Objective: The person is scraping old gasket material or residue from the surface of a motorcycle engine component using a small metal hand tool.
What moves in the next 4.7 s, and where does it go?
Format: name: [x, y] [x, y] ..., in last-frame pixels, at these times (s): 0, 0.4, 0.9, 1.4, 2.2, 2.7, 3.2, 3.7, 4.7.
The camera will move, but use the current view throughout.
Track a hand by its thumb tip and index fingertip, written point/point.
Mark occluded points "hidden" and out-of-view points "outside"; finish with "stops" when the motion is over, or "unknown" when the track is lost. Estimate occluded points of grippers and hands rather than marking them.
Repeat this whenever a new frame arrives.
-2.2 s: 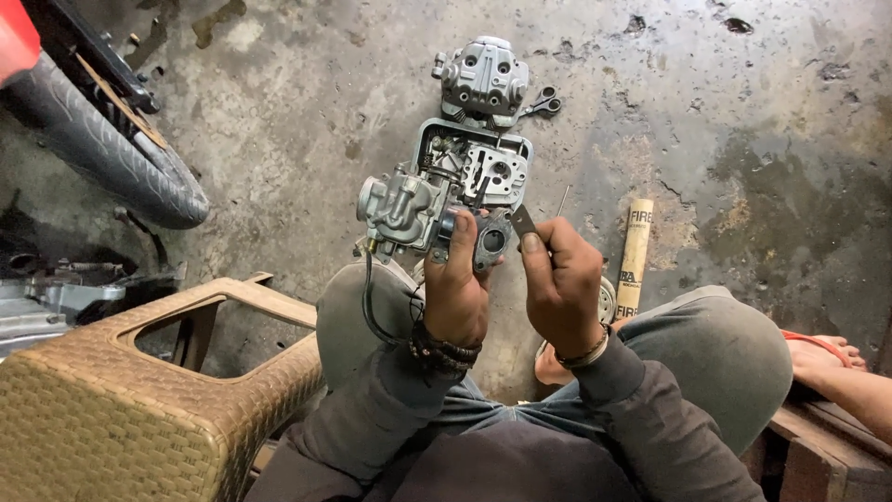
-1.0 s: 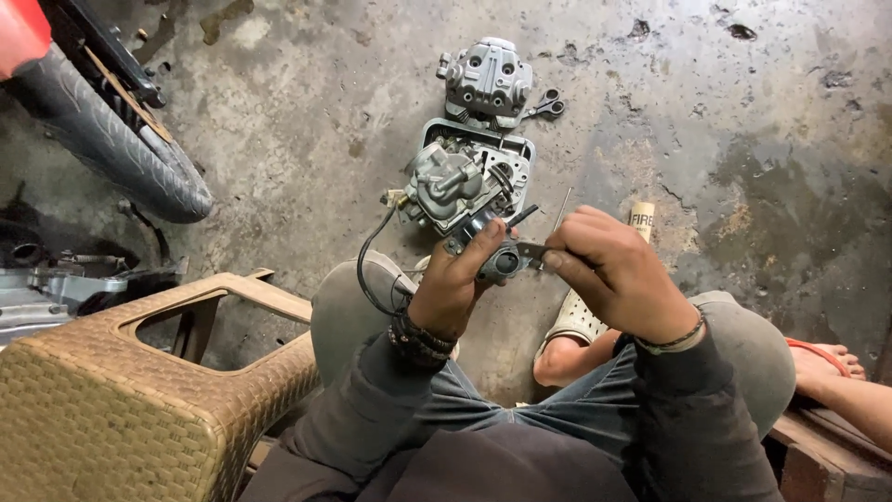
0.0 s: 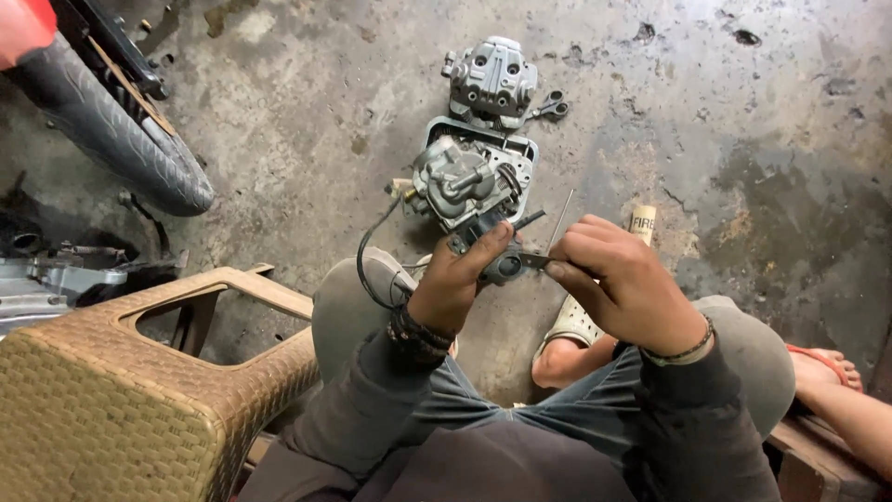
grey metal carburetor with intake flange and hose: [464, 204] [466, 201] [469, 213] [479, 149] [469, 146] [468, 146] [468, 147] [459, 149] [451, 157]
small flat metal scraper blade: [535, 261] [536, 259] [537, 256] [558, 207] [548, 208] [551, 212] [558, 196] [557, 196] [571, 156]
left hand: [490, 221]/[502, 235] [490, 225]/[502, 240] [505, 228]/[516, 244] [517, 171]/[525, 179] [514, 163]/[520, 174] [513, 154]/[523, 170] [508, 161]/[523, 178] [499, 155]/[511, 172] [498, 166]/[510, 176]
right hand: [550, 263]/[562, 280] [549, 260]/[561, 277] [551, 258]/[564, 273] [573, 213]/[586, 227] [563, 213]/[571, 227] [563, 214]/[569, 230] [572, 201]/[581, 216] [569, 206]/[571, 212] [576, 175]/[576, 186]

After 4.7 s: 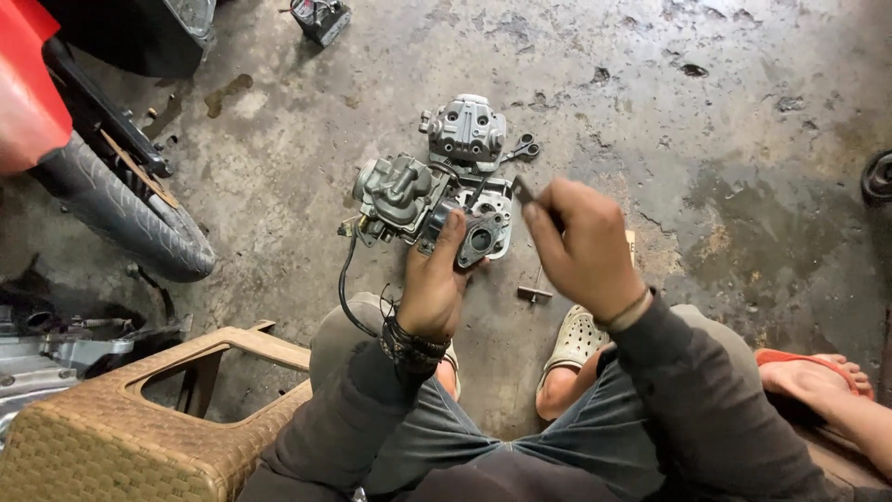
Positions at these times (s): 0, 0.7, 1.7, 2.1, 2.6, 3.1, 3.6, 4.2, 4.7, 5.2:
small flat metal scraper blade: [524, 194] [495, 237] [488, 247] [492, 248] [498, 239] [497, 246] [494, 253] [491, 252] stops
left hand: [458, 209]/[472, 216] [442, 208]/[469, 213] [452, 207]/[470, 209] [457, 200]/[475, 213] [465, 208]/[479, 221] [465, 206]/[485, 226] [474, 212]/[488, 227] [471, 206]/[489, 224] [465, 202]/[479, 210] [459, 199]/[477, 210]
right hand: [530, 210]/[532, 220] [503, 245]/[501, 265] [495, 255]/[502, 272] [500, 256]/[513, 277] [507, 246]/[519, 269] [505, 256]/[518, 275] [503, 258]/[514, 278] [498, 259]/[513, 280] stops

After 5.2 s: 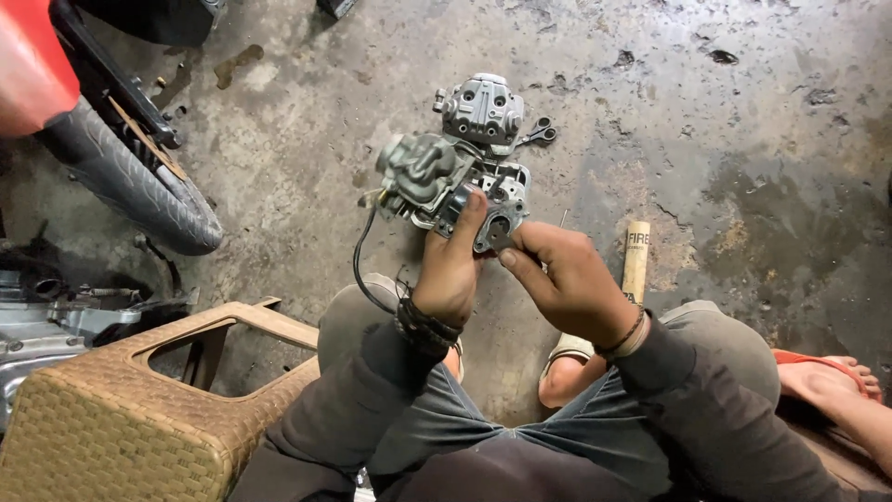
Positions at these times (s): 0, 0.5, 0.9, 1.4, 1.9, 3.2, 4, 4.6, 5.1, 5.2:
grey metal carburetor with intake flange and hose: [438, 187] [432, 186] [430, 186] [424, 185] [426, 186] [482, 211] [436, 202] [407, 197] [439, 201] [440, 201]
small flat metal scraper blade: [502, 243] [502, 239] [522, 219] [516, 214] [502, 235] [565, 206] [548, 219] [536, 282] [509, 249] [508, 245]
left hand: [474, 181]/[491, 193] [473, 184]/[487, 190] [472, 182]/[490, 197] [467, 184]/[485, 193] [471, 187]/[490, 190] [573, 218]/[548, 217] [466, 205]/[497, 169] [433, 199]/[454, 185] [472, 198]/[498, 207] [468, 197]/[497, 208]
right hand: [506, 246]/[523, 272] [505, 248]/[513, 268] [530, 231]/[535, 246] [523, 224]/[527, 248] [507, 244]/[514, 266] [571, 190]/[557, 203] [541, 207]/[533, 220] [558, 292]/[534, 275] [538, 244]/[513, 242] [524, 242]/[507, 236]

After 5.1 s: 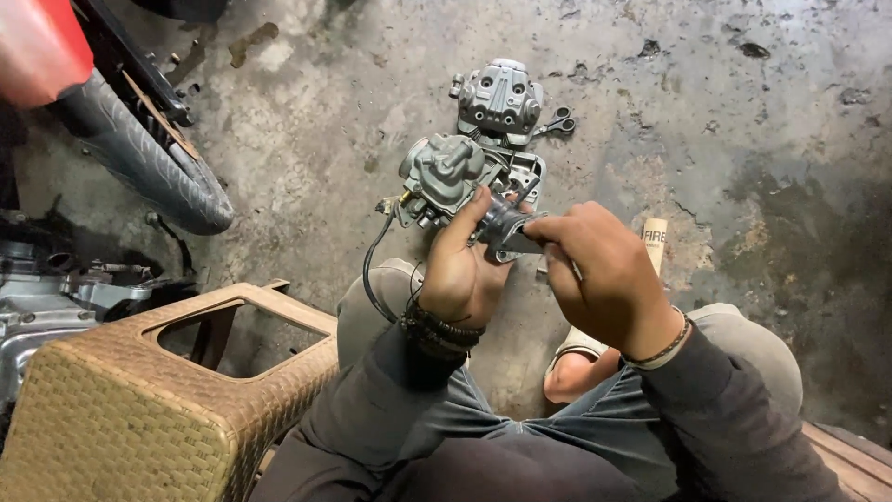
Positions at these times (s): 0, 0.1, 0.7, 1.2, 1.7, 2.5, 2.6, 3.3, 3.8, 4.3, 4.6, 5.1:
left hand: [490, 187]/[516, 198] [486, 187]/[514, 199] [479, 183]/[505, 201] [462, 183]/[489, 191] [467, 185]/[504, 195] [472, 186]/[500, 196] [473, 181]/[501, 193] [469, 183]/[500, 196] [473, 182]/[512, 200] [472, 185]/[504, 199] [470, 184]/[504, 198] [478, 181]/[506, 194]
right hand: [556, 238]/[530, 235] [542, 235]/[525, 229] [545, 234]/[537, 236] [536, 230]/[525, 227] [528, 241]/[517, 232] [536, 238]/[532, 235] [533, 245]/[526, 238] [536, 234]/[525, 230] [532, 240]/[524, 237] [542, 232]/[531, 228] [533, 235]/[526, 235] [535, 233]/[525, 234]

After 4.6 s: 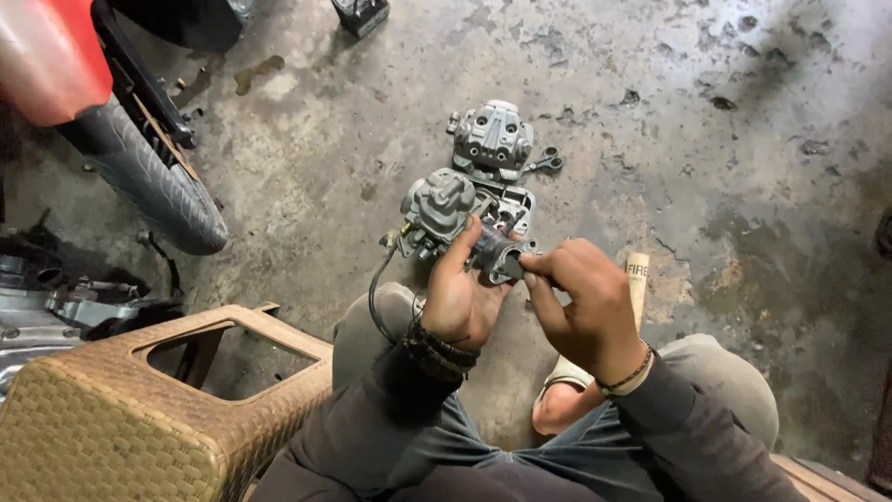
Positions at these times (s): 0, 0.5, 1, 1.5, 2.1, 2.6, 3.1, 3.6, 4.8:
small flat metal scraper blade: [517, 266] [516, 264] [517, 264] [522, 264] [522, 259] [522, 255] [557, 225] [529, 256] [513, 259]
left hand: [470, 216]/[501, 230] [478, 213]/[503, 227] [471, 213]/[494, 227] [473, 218]/[502, 232] [461, 210]/[493, 226] [456, 216]/[479, 219] [466, 217]/[488, 221] [477, 225]/[500, 229] [459, 220]/[485, 222]
right hand: [529, 266]/[523, 265] [530, 264]/[521, 264] [529, 264]/[522, 263] [540, 261]/[530, 261] [539, 257]/[526, 249] [537, 256]/[526, 245] [568, 234]/[563, 217] [537, 254]/[528, 248] [519, 267]/[509, 254]

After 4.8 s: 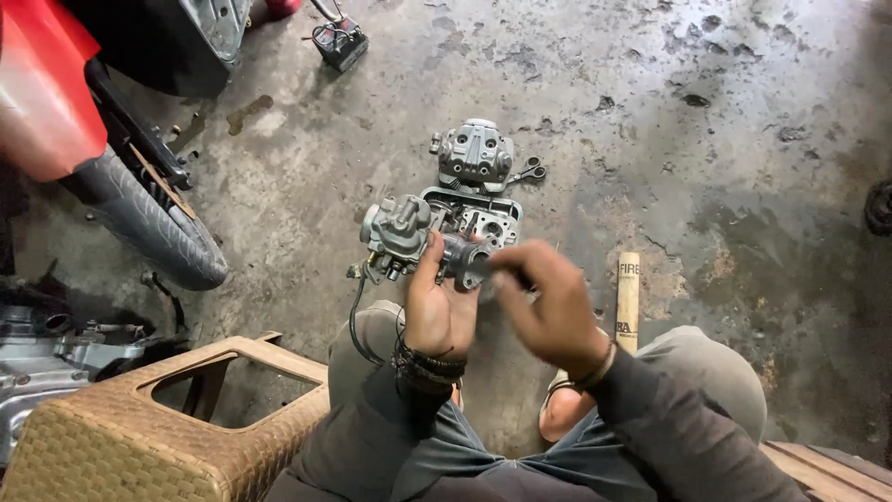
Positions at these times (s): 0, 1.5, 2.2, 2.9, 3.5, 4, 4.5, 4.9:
small flat metal scraper blade: [488, 266] [536, 235] [525, 242] [512, 251] [511, 267] [498, 275] [527, 242] [528, 238]
right hand: [494, 273]/[483, 262] [547, 250]/[547, 213] [541, 254]/[535, 208] [525, 262]/[521, 215] [518, 269]/[507, 223] [510, 284]/[501, 235] [538, 253]/[531, 208] [542, 250]/[537, 203]

